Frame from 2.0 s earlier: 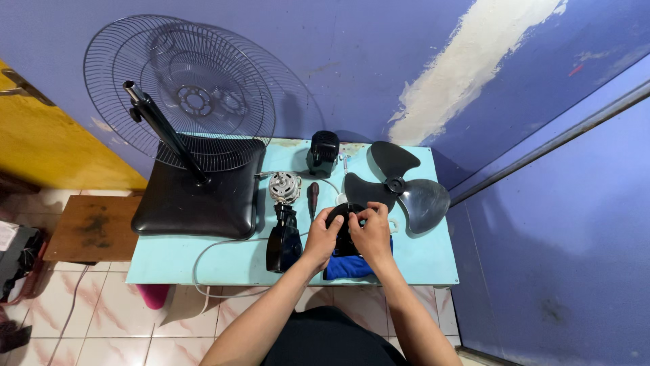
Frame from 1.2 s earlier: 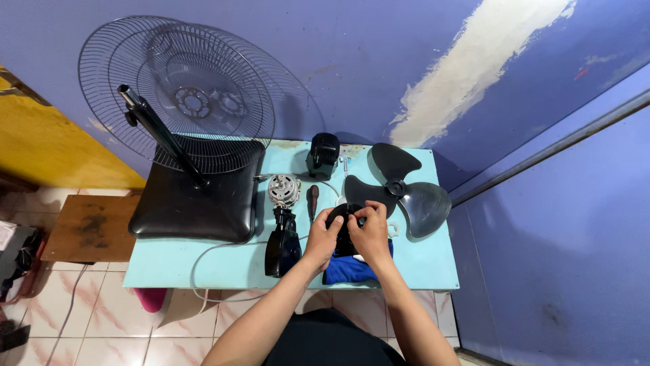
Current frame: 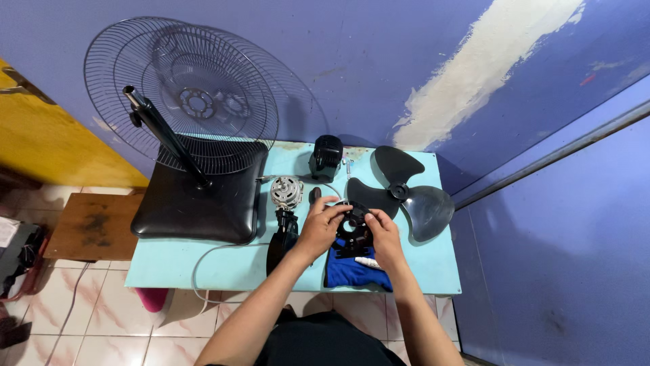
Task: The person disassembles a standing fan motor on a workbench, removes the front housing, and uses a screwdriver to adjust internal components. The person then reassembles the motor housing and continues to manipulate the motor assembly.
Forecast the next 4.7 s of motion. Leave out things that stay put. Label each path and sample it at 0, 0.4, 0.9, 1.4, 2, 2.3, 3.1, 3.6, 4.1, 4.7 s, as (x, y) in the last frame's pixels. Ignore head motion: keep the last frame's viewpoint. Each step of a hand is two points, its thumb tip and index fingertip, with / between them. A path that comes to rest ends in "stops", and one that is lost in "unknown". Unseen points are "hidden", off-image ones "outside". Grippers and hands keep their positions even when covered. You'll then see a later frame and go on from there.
round black motor front cover: (352, 230) (350, 234) (350, 235) (345, 241) (348, 246) (354, 242) (362, 228) (355, 235) (344, 239) (344, 239)
left hand: (343, 216)/(349, 207) (348, 219)/(344, 214) (336, 209)/(335, 209) (341, 216)/(343, 220) (341, 232)/(344, 223) (348, 230)/(351, 221) (352, 227)/(349, 203) (350, 231)/(355, 223) (342, 238)/(345, 232) (342, 238)/(344, 233)
right hand: (369, 216)/(362, 213) (366, 216)/(361, 216) (368, 220)/(361, 219) (349, 225)/(350, 220) (387, 226)/(389, 225) (398, 232)/(399, 233) (379, 219)/(376, 210) (367, 223)/(372, 222) (350, 228)/(354, 228) (348, 227)/(354, 232)

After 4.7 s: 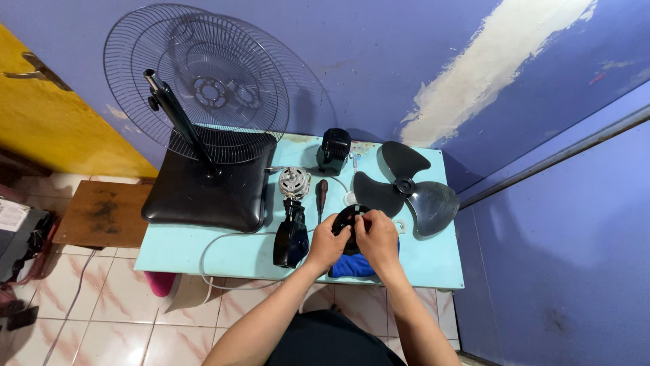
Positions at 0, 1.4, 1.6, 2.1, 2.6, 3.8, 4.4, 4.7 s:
left hand: (351, 227)/(353, 221) (356, 223)/(355, 216) (357, 222)/(355, 214) (359, 221)/(358, 216) (354, 217)/(352, 209) (355, 218)/(354, 210) (348, 218)/(344, 206) (349, 220)/(345, 211)
right hand: (357, 216)/(363, 221) (365, 214)/(369, 216) (364, 214)/(367, 211) (366, 214)/(369, 214) (364, 212)/(367, 212) (363, 212)/(366, 213) (383, 215)/(386, 208) (402, 222)/(403, 218)

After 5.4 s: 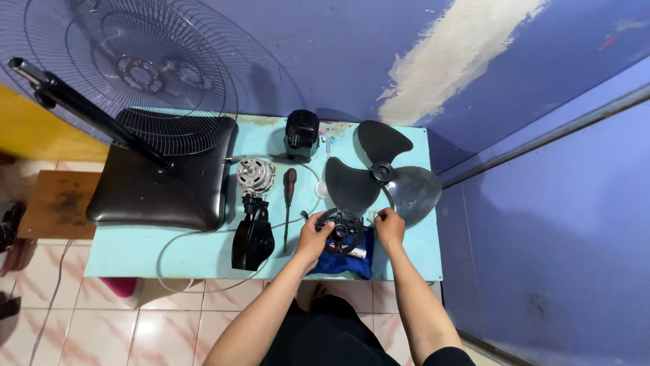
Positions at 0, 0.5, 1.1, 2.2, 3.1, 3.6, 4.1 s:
round black motor front cover: (340, 231) (340, 226) (324, 232) (305, 234) (293, 225) (287, 226) (313, 228)
left hand: (332, 223)/(330, 214) (331, 216)/(328, 205) (317, 222)/(317, 207) (304, 219)/(305, 206) (292, 212)/(294, 200) (287, 214)/(289, 202) (310, 214)/(303, 210)
right hand: (378, 217)/(381, 214) (361, 227)/(364, 223) (341, 234)/(345, 231) (323, 238)/(320, 235) (322, 236)/(310, 233) (310, 229)/(306, 224) (369, 224)/(373, 220)

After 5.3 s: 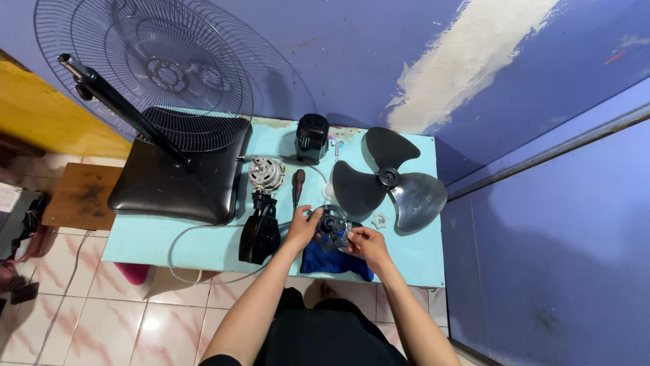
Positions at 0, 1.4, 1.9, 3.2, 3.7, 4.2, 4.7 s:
fan motor with black neck housing: (263, 206) (266, 209) (265, 210) (251, 188) (258, 194) (253, 190) (259, 188)
left hand: (321, 210)/(312, 206) (277, 217)/(253, 203) (278, 210)/(258, 207) (248, 196)/(246, 178) (255, 203)/(255, 181) (226, 194)/(233, 174) (219, 173)/(243, 185)
right hand: (350, 234)/(349, 233) (299, 233)/(301, 231) (293, 223)/(294, 219) (248, 212)/(258, 191) (253, 207)/(258, 199) (254, 208)/(258, 198) (258, 206)/(263, 195)

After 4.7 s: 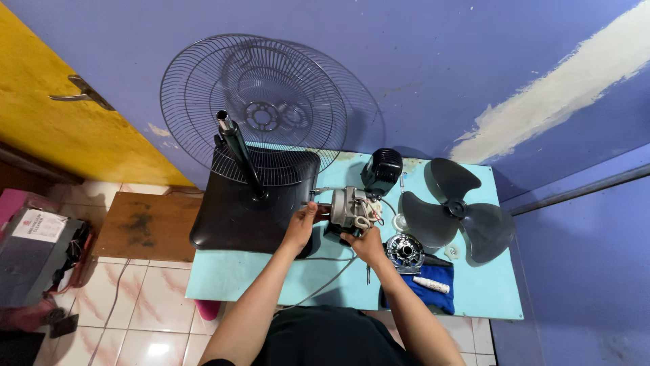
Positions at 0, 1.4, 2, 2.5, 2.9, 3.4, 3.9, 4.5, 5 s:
fan motor with black neck housing: (347, 218) (353, 219) (352, 219) (348, 232) (343, 242) (339, 245) (339, 250) (349, 240) (345, 247)
left hand: (313, 204)/(326, 214) (341, 225)/(339, 211) (363, 231)/(343, 203) (358, 235)/(347, 219) (347, 234)/(341, 231) (344, 241)/(339, 236) (345, 253)/(337, 239) (356, 240)/(339, 221) (346, 238)/(341, 236)
right hand: (342, 235)/(346, 224) (348, 234)/(349, 226) (348, 234)/(356, 221) (345, 246)/(354, 227) (343, 255)/(348, 231) (340, 255)/(342, 233) (337, 265)/(345, 240) (350, 267)/(360, 234) (354, 277)/(358, 244)

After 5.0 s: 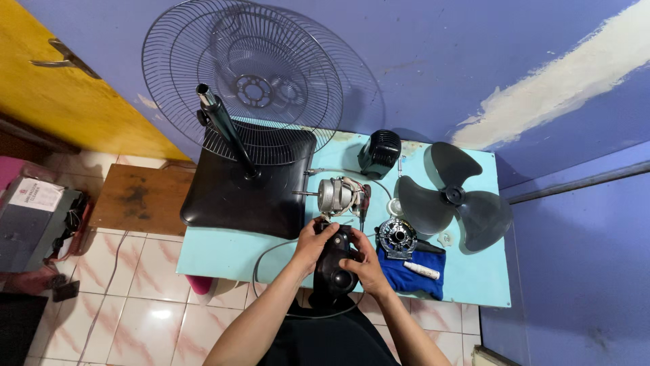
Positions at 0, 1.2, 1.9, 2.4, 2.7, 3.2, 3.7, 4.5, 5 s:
fan motor with black neck housing: (334, 233) (323, 227) (315, 205) (316, 209) (316, 209) (316, 211) (319, 209) stops
dark-handled screwdriver: (363, 219) (362, 221) (362, 209) (363, 233) (354, 240) (352, 242) (353, 248) (355, 245) (351, 244)
left hand: (335, 224)/(331, 221) (339, 231)/(321, 213) (323, 196)/(311, 188) (317, 196)/(311, 191) (314, 197)/(309, 191) (315, 199)/(311, 198) (322, 197)/(312, 192) stops
right hand: (342, 263)/(348, 230) (366, 240)/(359, 226) (367, 215)/(360, 206) (363, 235)/(363, 223) (360, 247)/(356, 237) (358, 248)/(353, 238) (361, 242)/(353, 248) (360, 252)/(354, 244) (356, 235)/(348, 238)

